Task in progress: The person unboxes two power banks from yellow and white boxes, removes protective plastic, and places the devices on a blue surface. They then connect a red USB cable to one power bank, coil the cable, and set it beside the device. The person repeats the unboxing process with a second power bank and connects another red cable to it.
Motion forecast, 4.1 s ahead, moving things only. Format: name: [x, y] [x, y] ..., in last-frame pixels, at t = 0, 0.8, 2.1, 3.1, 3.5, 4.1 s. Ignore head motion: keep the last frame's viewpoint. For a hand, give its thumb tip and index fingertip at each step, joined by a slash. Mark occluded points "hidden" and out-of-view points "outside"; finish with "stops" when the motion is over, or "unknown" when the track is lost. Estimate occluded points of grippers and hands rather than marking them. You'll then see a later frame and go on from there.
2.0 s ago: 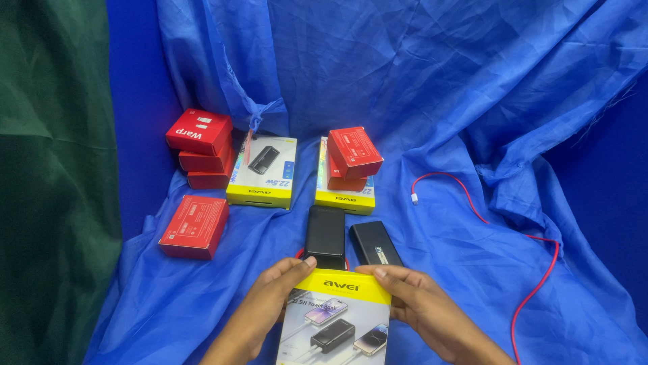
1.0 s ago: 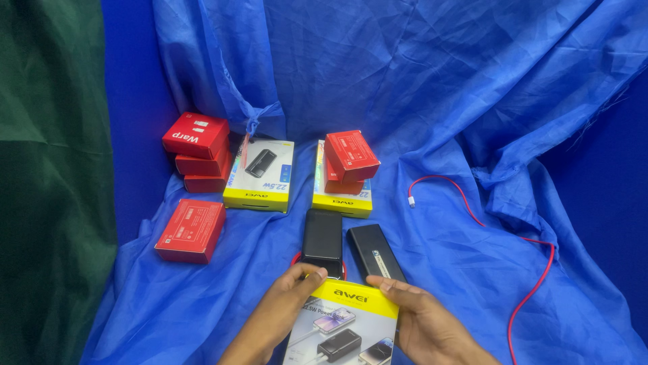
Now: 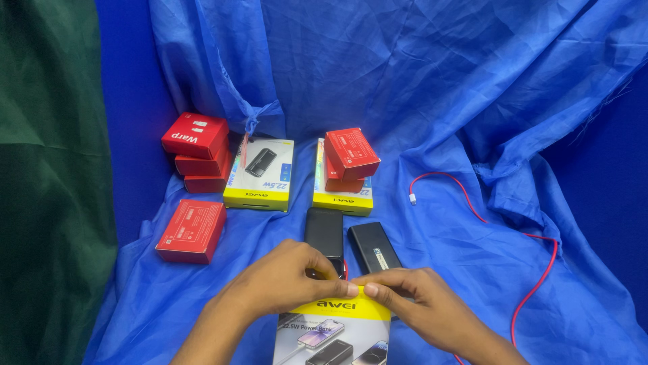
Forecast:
yellow and white Awei power bank box: [334, 336] [336, 335] [329, 337] [328, 336] [329, 329] [356, 266]
left hand: [351, 294]/[331, 289] [342, 279]/[347, 286] [332, 295]/[342, 283] [331, 310]/[340, 286] [328, 309]/[321, 283] [341, 298]/[345, 242]
right hand: [371, 290]/[354, 288] [377, 282]/[353, 280] [371, 310]/[352, 291] [364, 304]/[355, 289] [364, 303]/[354, 282] [424, 228]/[377, 244]

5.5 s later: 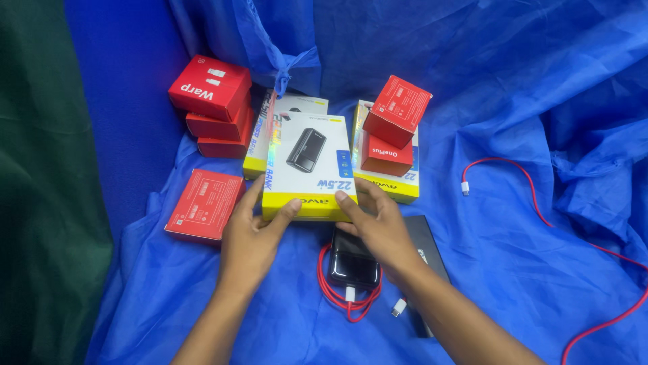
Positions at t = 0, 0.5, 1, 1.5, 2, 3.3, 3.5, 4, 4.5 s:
yellow and white Awei power bank box: [310, 165] [393, 185] [462, 187] [449, 145] [456, 159] stops
long red USB cable: [644, 268] [644, 268] [644, 268] [644, 268] [639, 261] outside outside outside outside
left hand: [296, 204]/[269, 172] [320, 216]/[330, 208] [365, 201]/[336, 183] [367, 201]/[341, 178] [402, 227]/[404, 199] [518, 234]/[500, 176] [561, 227]/[497, 172] outside/[520, 217] [465, 313]/[457, 301]
right hand: [338, 196]/[348, 178] [443, 246]/[442, 222] [505, 225]/[504, 212] [483, 175]/[468, 173] [529, 166]/[536, 167] [621, 212]/[626, 233] outside/[623, 280] [575, 258]/[578, 307] [516, 297]/[523, 312]

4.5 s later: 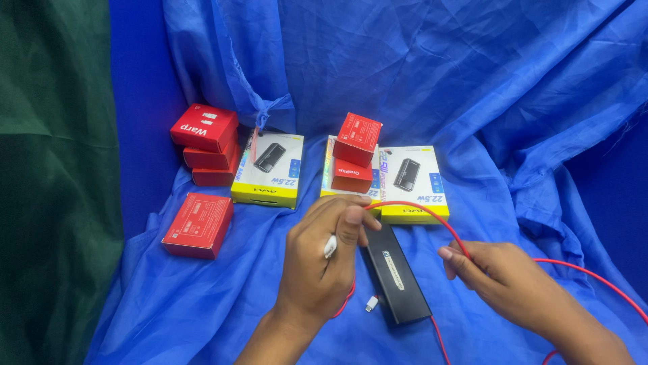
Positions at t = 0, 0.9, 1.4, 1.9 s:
long red USB cable: [572, 266] [552, 287] [408, 268] [412, 264]
left hand: [362, 210]/[370, 224] [382, 274]/[369, 268] [340, 244]/[329, 243] [291, 232]/[281, 214]
right hand: [439, 256]/[452, 274] [395, 293]/[394, 291] [417, 277]/[422, 277] [422, 287]/[411, 294]

